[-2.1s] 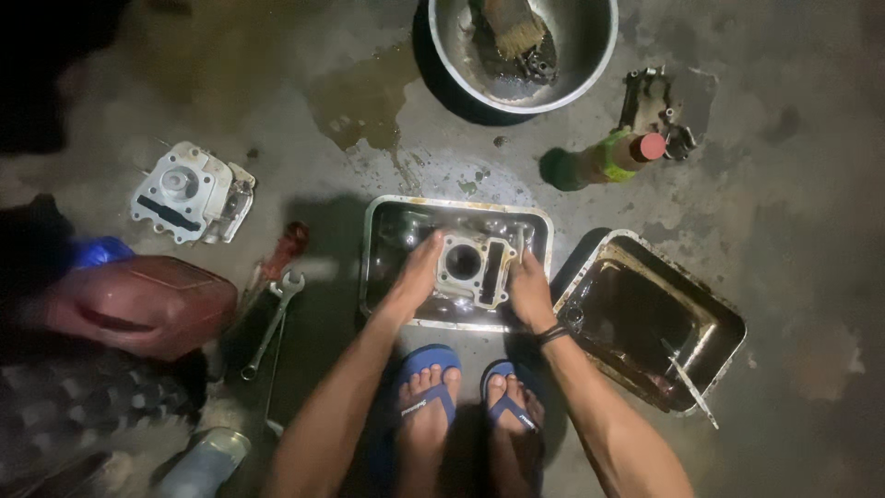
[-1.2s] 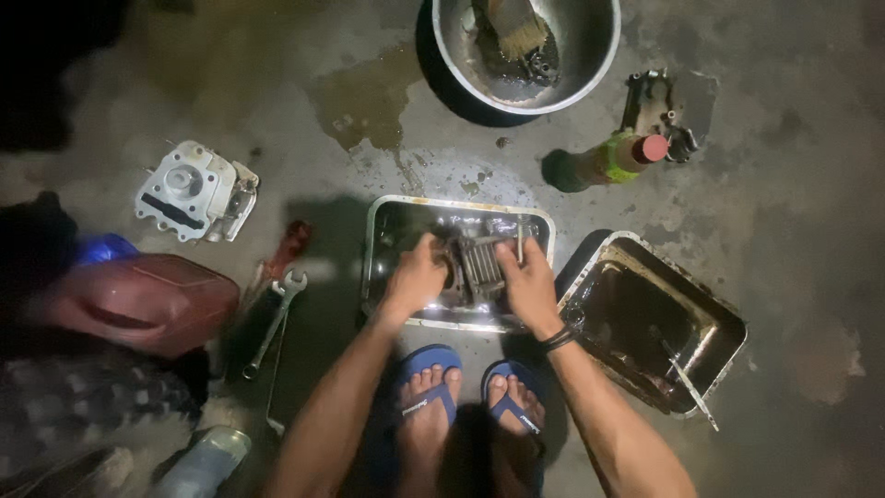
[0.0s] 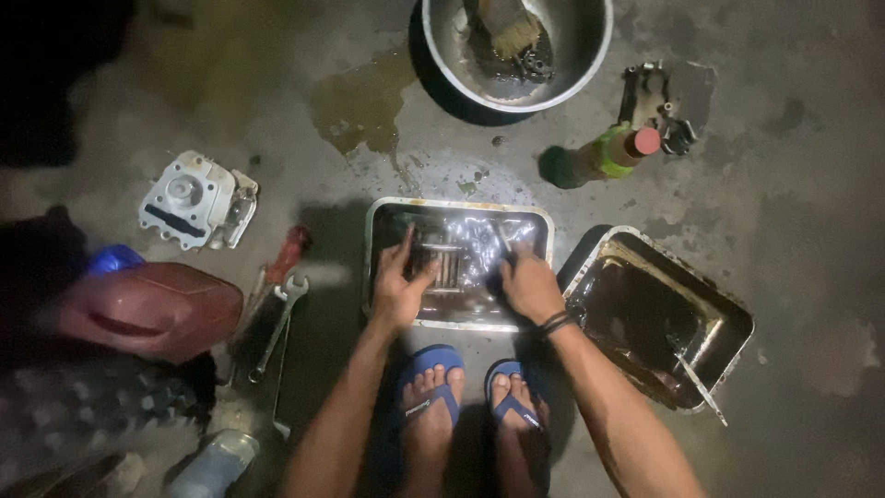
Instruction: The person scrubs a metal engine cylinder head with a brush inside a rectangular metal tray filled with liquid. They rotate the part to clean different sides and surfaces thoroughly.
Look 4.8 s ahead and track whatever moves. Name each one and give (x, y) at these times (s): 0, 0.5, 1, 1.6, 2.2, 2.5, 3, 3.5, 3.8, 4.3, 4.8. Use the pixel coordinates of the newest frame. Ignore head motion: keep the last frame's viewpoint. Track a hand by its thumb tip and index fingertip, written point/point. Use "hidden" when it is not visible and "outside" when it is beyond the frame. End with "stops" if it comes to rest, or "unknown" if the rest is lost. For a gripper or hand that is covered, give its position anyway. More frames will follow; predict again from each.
finned metal engine cylinder with green gasket: (438, 263) (430, 261) (416, 263) (426, 259) (425, 254) (426, 252) (426, 264) (440, 271) (422, 263) (425, 260) (423, 276)
left hand: (438, 268)/(410, 232) (418, 251)/(402, 240) (405, 243)/(400, 236) (428, 234)/(416, 222) (416, 232)/(408, 223) (426, 230)/(418, 224) (419, 250)/(412, 237) (439, 261)/(431, 231) (419, 249)/(416, 230) (386, 236)/(420, 235) (394, 250)/(405, 242)
right hand: (496, 268)/(505, 263) (500, 272)/(489, 264) (467, 281)/(451, 264) (452, 310)/(435, 301) (469, 309)/(449, 276) (479, 309)/(458, 288) (464, 299)/(447, 278) (476, 299)/(476, 298) (489, 298)/(471, 284) (482, 293)/(475, 285) (463, 288)/(468, 299)

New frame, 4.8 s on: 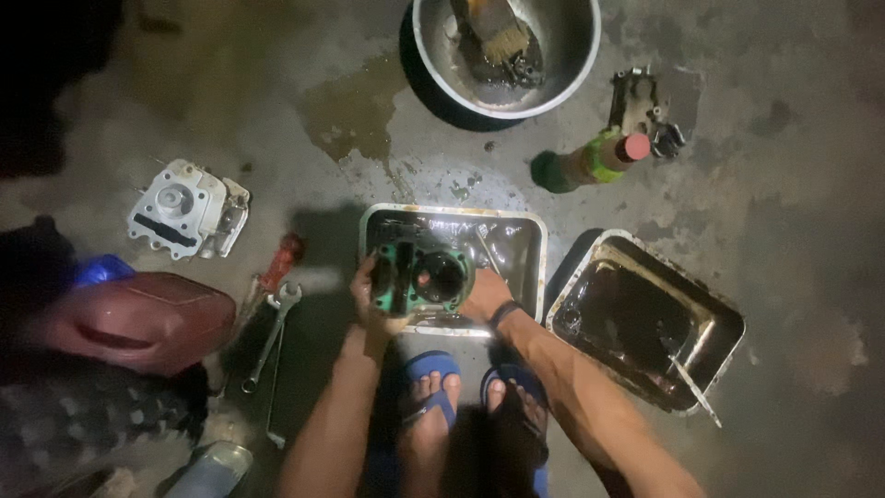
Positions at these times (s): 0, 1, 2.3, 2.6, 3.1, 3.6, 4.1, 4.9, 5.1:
finned metal engine cylinder with green gasket: (420, 279) (433, 268) stops
cream-colored toothbrush: (488, 252) (484, 250) hidden (485, 266) (479, 274) (467, 263) (472, 279) (466, 272) (464, 268)
left hand: (391, 253)/(401, 245) (407, 244)/(421, 244) (461, 280)/(433, 223) (452, 308)/(433, 232) (451, 305)/(431, 230) stops
right hand: (459, 290)/(465, 301) (508, 273)/(498, 267) (502, 289)/(491, 264) (492, 285)/(485, 275) (488, 288)/(489, 290) (474, 264)/(475, 268) (489, 287)/(493, 285) (482, 279)/(485, 280) (481, 274)/(486, 279)

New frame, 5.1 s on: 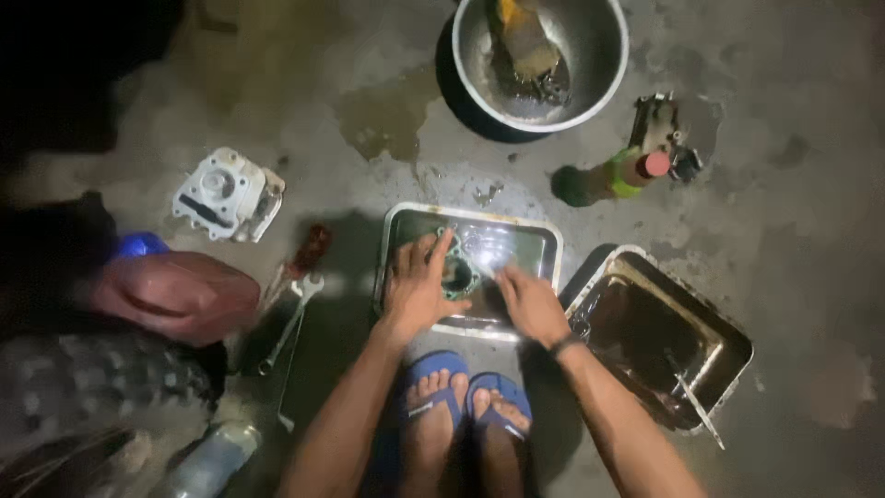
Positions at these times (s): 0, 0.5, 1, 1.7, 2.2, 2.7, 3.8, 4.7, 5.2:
cream-colored toothbrush: (484, 267) (484, 263) (498, 269) (475, 231) (492, 253) (476, 254) (483, 261) (501, 264) (511, 272)
left hand: (467, 307)/(448, 231) (464, 308)/(447, 233) (466, 308)/(440, 231) (466, 309)/(441, 230) (467, 309)/(441, 230) (468, 306)/(441, 228) (468, 306)/(443, 230) (419, 323)/(464, 252) (439, 310)/(457, 248)
right hand: (495, 280)/(500, 286) (495, 272)/(500, 274) (503, 295)/(511, 292) (489, 239)/(495, 243) (509, 265)/(511, 273) (486, 261)/(490, 265) (492, 273)/(499, 279) (518, 291)/(520, 280) (523, 292)/(515, 287)

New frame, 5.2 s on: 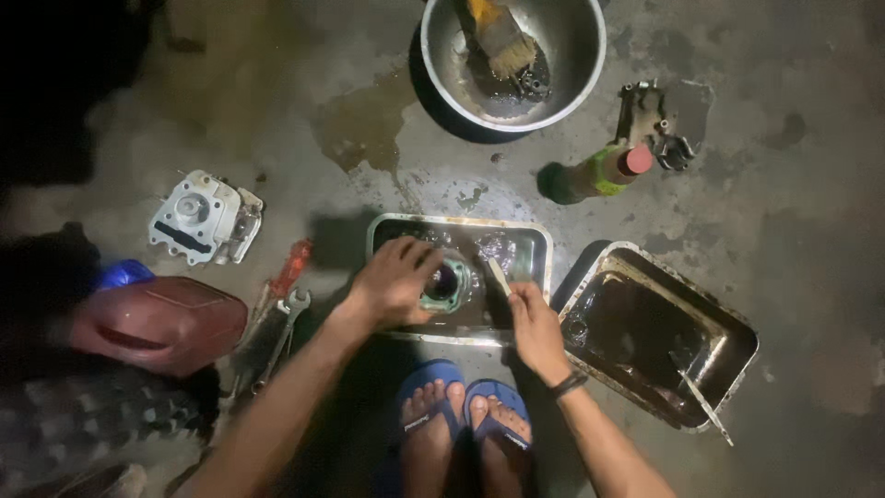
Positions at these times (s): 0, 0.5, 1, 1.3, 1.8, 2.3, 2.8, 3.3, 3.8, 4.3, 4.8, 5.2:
cream-colored toothbrush: (499, 278) (484, 291) (476, 278) (452, 254) (478, 285) (468, 248) (451, 251) (484, 268) (478, 265) (475, 267) (480, 268) (474, 284)
left hand: (428, 321)/(443, 256) (454, 314)/(426, 263) (459, 315)/(428, 261) (453, 311)/(428, 261) (454, 313)/(427, 259) (452, 313)/(425, 262) (454, 315)/(426, 261) (460, 314)/(427, 258) (467, 311)/(426, 259) (467, 306)/(472, 285) (470, 306)/(453, 303) (457, 321)/(412, 259)
right hand: (512, 298)/(505, 292) (502, 313)/(489, 295) (494, 304)/(480, 288) (470, 274)/(460, 266) (496, 311)/(481, 296) (496, 267)/(480, 256) (475, 272)/(475, 274) (489, 289)/(490, 272) (489, 283)/(487, 277) (475, 281)/(489, 285) (473, 295)/(482, 286) (486, 302)/(485, 295)

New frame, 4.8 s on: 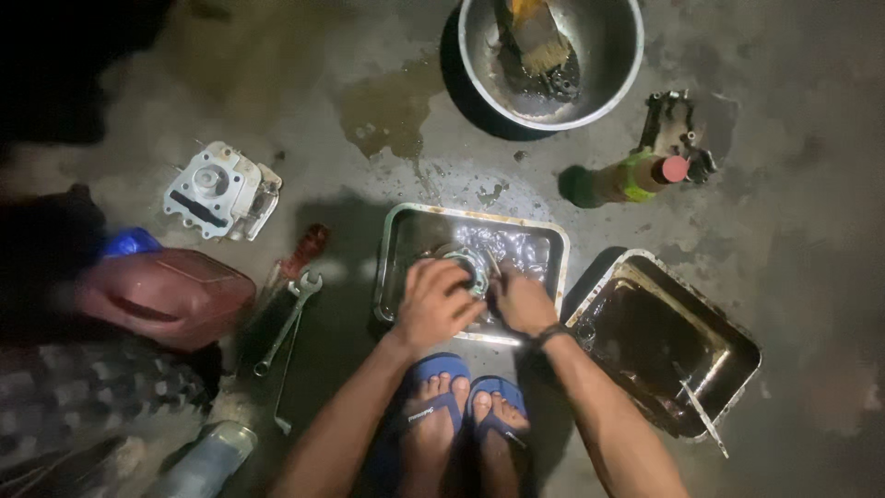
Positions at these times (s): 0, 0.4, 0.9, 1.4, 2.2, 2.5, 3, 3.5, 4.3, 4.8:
cream-colored toothbrush: (494, 264) (493, 279) (462, 309) (457, 302) (479, 311) (478, 313) (506, 303) (509, 280) (507, 267) (513, 280)
left hand: (484, 302)/(467, 297) (469, 316)/(430, 250) (459, 327)/(425, 248) (458, 315)/(428, 256) (454, 321)/(428, 254) (457, 320)/(428, 255) (461, 328)/(427, 255) (449, 296)/(488, 263) (470, 275)/(411, 253) (449, 304)/(486, 244)
right hand: (485, 290)/(494, 282) (505, 299)/(502, 292) (479, 329)/(494, 328) (476, 316)/(488, 325) (506, 320)/(518, 329) (503, 323)/(515, 331) (536, 311)/(548, 319) (533, 305)/(536, 288) (537, 301)/(531, 289) (529, 301)/(530, 303)

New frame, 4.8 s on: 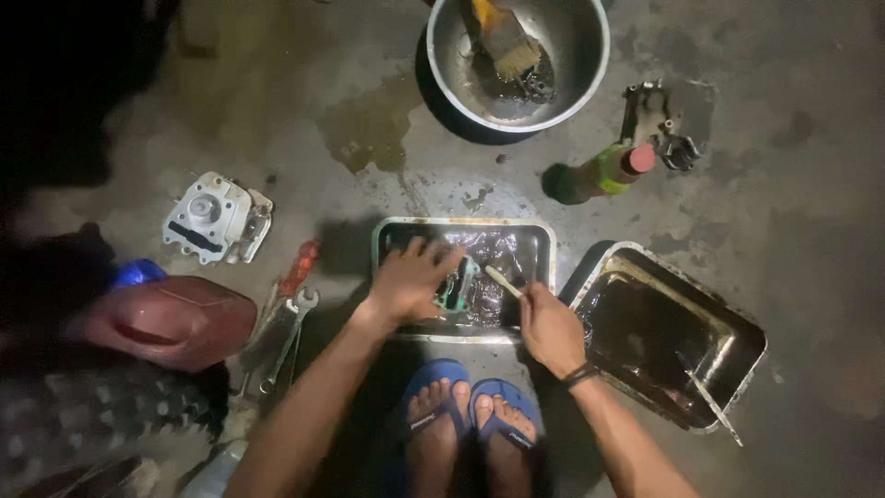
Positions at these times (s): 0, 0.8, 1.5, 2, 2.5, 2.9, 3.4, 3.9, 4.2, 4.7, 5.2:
finned metal engine cylinder with green gasket: (444, 284) (448, 282) (448, 282) (454, 271) (455, 265) (466, 260) (454, 264) (440, 255) (436, 251) stops
cream-colored toothbrush: (503, 282) (491, 285) (497, 288) (512, 278) (502, 265) (522, 268) (513, 284) (484, 271) (484, 264) (460, 265) (475, 253)
left hand: (438, 311)/(471, 249) (459, 309)/(445, 246) (452, 323)/(423, 254) (478, 308)/(425, 263) (482, 294)/(424, 254) (493, 290)/(437, 240) (471, 293)/(434, 238) (462, 284)/(426, 236) (456, 280)/(421, 234) stops
right hand: (521, 302)/(522, 304) (507, 298)/(511, 304) (516, 316)/(515, 307) (524, 308)/(523, 290) (513, 291)/(513, 285) (527, 292)/(530, 280) (534, 301)/(530, 294) (504, 279)/(502, 280) (500, 273)/(501, 278) (478, 266)/(488, 271) (495, 255)/(503, 256)

